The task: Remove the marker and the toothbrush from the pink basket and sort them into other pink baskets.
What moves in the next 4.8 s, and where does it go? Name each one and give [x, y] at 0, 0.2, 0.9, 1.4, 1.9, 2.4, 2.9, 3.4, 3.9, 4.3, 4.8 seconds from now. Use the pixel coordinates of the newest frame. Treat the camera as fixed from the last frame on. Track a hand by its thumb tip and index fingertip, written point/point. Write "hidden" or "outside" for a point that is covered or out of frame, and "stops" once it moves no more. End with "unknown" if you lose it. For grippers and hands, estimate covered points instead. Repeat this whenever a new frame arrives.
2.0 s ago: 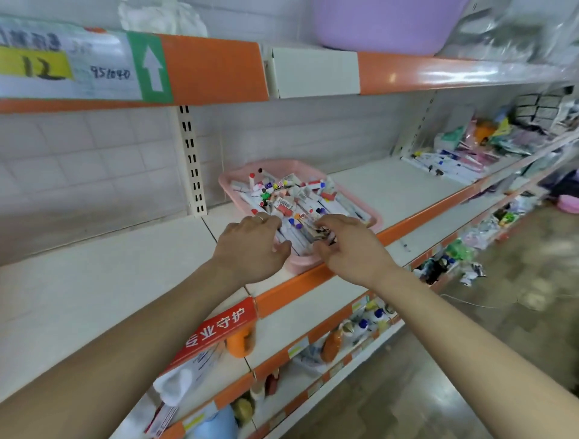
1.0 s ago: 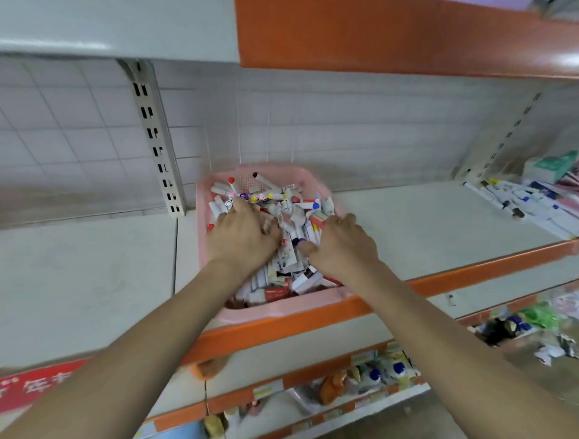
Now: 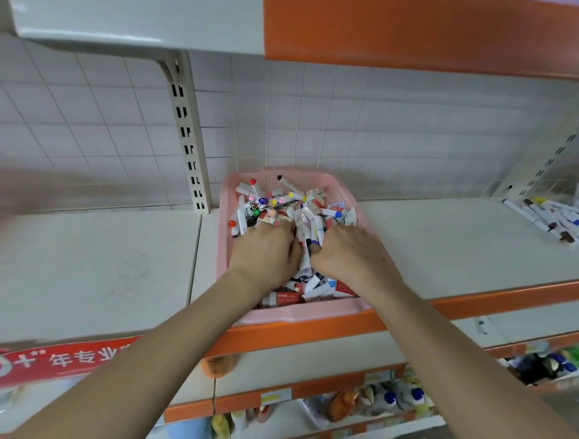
white marker with blue end: hidden hidden [342, 207] [356, 218] [351, 222] [326, 234] [204, 251] outside outside outside outside
white marker with yellow band: hidden hidden hidden [343, 232] [337, 238] [315, 241] [206, 278] outside outside outside outside
white marker with teal band: hidden hidden [333, 195] [351, 194] [345, 195] [307, 204] [167, 248] outside outside outside outside
pink packaged toothbrush: hidden hidden hidden hidden [276, 259] [235, 224] [118, 226] outside outside hidden outside
pink packaged toothbrush: hidden hidden hidden hidden [276, 259] [235, 224] [118, 226] outside outside hidden outside
white eraser in red sleeve: hidden hidden hidden hidden [219, 288] [227, 293] [115, 327] outside outside outside outside
left hand: [298, 233]/[285, 237] [307, 246]/[289, 250] [315, 242]/[281, 255] [311, 246]/[297, 244] [263, 280]/[268, 280] [263, 236]/[257, 259] [161, 226]/[166, 267] outside outside outside outside
right hand: [315, 243]/[331, 246] [319, 248]/[331, 248] [328, 213]/[332, 231] [338, 196]/[337, 210] [330, 195]/[323, 223] [301, 210]/[293, 218] [169, 246]/[169, 255] outside outside outside outside

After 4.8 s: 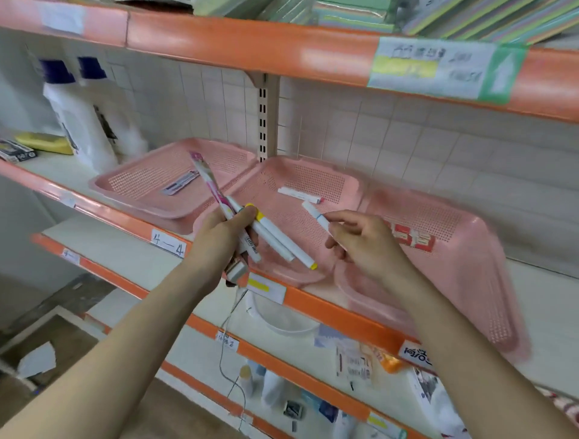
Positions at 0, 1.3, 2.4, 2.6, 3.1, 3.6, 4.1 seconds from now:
white marker with blue end: [322, 221] [287, 188] hidden hidden hidden [282, 187] [282, 187]
white marker with yellow band: [282, 238] [253, 175] [254, 175] [255, 176] [280, 187] [281, 194] [272, 187]
white marker with teal band: [263, 232] [242, 171] [246, 170] [248, 171] [239, 166] [230, 165] [237, 165]
pink packaged toothbrush: [224, 206] [217, 145] [224, 143] [228, 143] [217, 142] [209, 142] [216, 141]
pink packaged toothbrush: [224, 206] [217, 145] [224, 143] [228, 143] [217, 142] [209, 142] [216, 141]
white eraser in red sleeve: [236, 271] [220, 187] [224, 188] [226, 189] [218, 186] [209, 185] [215, 185]
left hand: [253, 208]/[251, 237] [235, 153]/[233, 164] [238, 151]/[242, 162] [243, 153]/[242, 164] [233, 149]/[232, 160] [224, 147]/[222, 160] [231, 146]/[231, 159]
right hand: [331, 226]/[318, 216] [304, 192]/[296, 193] [252, 167]/[250, 168] [254, 176]/[252, 175] [292, 191]/[292, 189] [294, 199]/[291, 198] [258, 175]/[254, 177]

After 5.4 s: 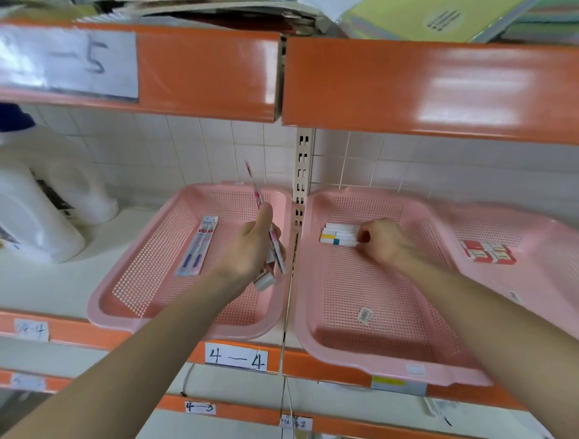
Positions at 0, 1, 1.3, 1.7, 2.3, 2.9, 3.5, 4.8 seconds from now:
pink packaged toothbrush: [265, 217] [242, 237] [202, 224] [199, 217] [212, 244] stops
pink packaged toothbrush: [265, 217] [238, 235] [199, 223] [171, 221] [161, 216] [183, 219] [222, 236] [226, 240]
white eraser in red sleeve: [264, 280] [236, 298] [191, 276] [157, 262] [141, 250] [165, 255] [142, 247] [321, 266]
white eraser in red sleeve: hidden hidden hidden hidden hidden hidden [150, 232] [351, 240]
left hand: [266, 204]/[279, 243] [241, 220]/[258, 258] [203, 211]/[216, 245] [178, 216]/[184, 234] [170, 209]/[150, 233] [181, 202]/[195, 223] [154, 221]/[158, 230] [334, 209]/[327, 213]
right hand: [360, 247]/[359, 244] [246, 257]/[249, 252] [195, 239]/[202, 237] [180, 234]/[189, 240] [205, 250]/[217, 249] [181, 208]/[178, 213] [220, 234]/[228, 234] [354, 259]/[346, 233]

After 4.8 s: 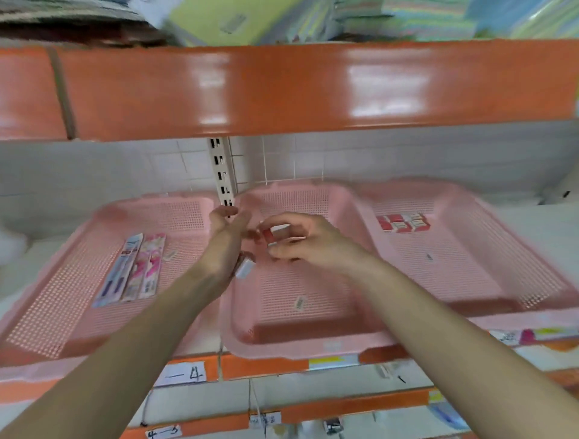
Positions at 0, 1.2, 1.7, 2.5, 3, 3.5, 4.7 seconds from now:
white eraser in red sleeve: [244, 266] [414, 243] [460, 237] [425, 213] [402, 232] [391, 235] [393, 235]
white eraser in red sleeve: [267, 235] [445, 233] [469, 225] [438, 219] [413, 233] stops
left hand: [247, 208]/[244, 213] [418, 246]/[422, 233] [456, 235]/[460, 224] [428, 218]/[428, 211] [401, 231]/[393, 227] [380, 231]/[373, 228] [388, 234]/[379, 222]
right hand: [269, 253]/[258, 230] [449, 240]/[447, 224] [474, 233]/[463, 219] [442, 225]/[434, 213] [418, 236]/[412, 232] [411, 236]/[422, 234] [431, 219]/[424, 225]

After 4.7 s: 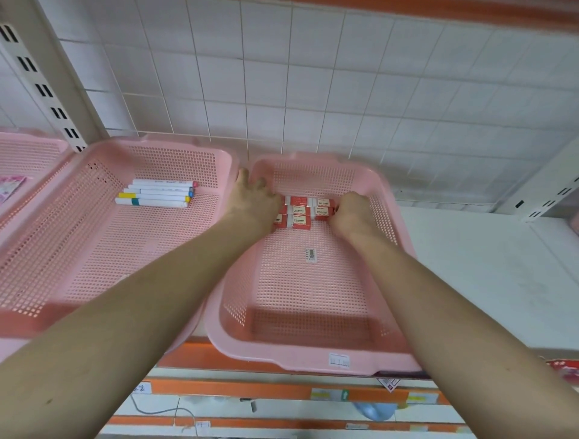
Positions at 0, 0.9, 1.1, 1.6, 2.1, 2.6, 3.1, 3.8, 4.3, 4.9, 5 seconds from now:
left hand: [272, 217]/[270, 201] [275, 218]/[274, 203] [273, 216]/[273, 204] [276, 216]/[275, 205] [290, 221]/[292, 205] [300, 226]/[281, 212] [297, 221]/[283, 210] [337, 219]/[318, 200] outside outside outside
right hand: [335, 208]/[328, 214] [335, 213]/[328, 213] [330, 211]/[323, 211] [336, 210]/[325, 210] [337, 212]/[326, 211] [334, 207]/[323, 207] [334, 220]/[322, 212] [371, 226]/[372, 207] outside outside outside

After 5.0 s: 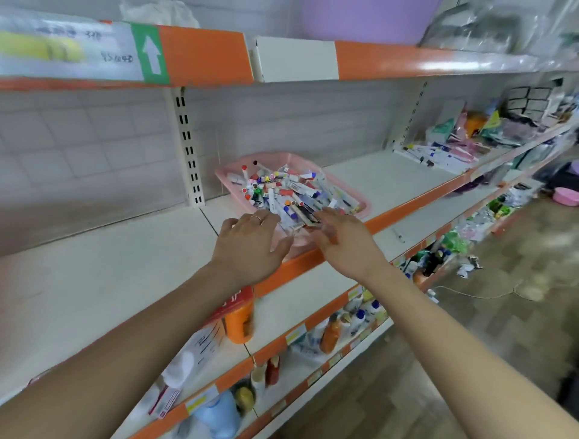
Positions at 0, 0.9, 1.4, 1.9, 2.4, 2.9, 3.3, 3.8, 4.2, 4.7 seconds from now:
white marker with blue band: hidden hidden hidden hidden [278, 182] [281, 170] [282, 169] [249, 173] [17, 248] outside
white marker with black end: hidden hidden hidden hidden [279, 195] [286, 171] [288, 169] [255, 169] [35, 235] outside
white marker with purple end: hidden hidden hidden hidden hidden [303, 157] [298, 161] [277, 161] [98, 209] outside
red eraser with barcode: hidden hidden hidden hidden hidden [305, 165] [303, 169] [281, 170] [89, 228] outside
small red and white eraser: hidden hidden hidden hidden hidden hidden hidden hidden [160, 220] outside
left hand: [288, 239]/[275, 221] [291, 194]/[264, 199] [292, 197]/[278, 202] [293, 198]/[287, 204] [283, 180]/[286, 191] [294, 159]/[298, 174] [298, 157]/[307, 163] [270, 162]/[275, 171] [68, 210]/[55, 235] outside
right hand: [316, 232]/[314, 212] [290, 186]/[298, 193] [283, 182]/[296, 186] [280, 185]/[287, 185] [287, 186]/[294, 188] [298, 170]/[297, 168] [292, 177]/[289, 169] [279, 174]/[264, 150] [153, 210]/[120, 201] outside

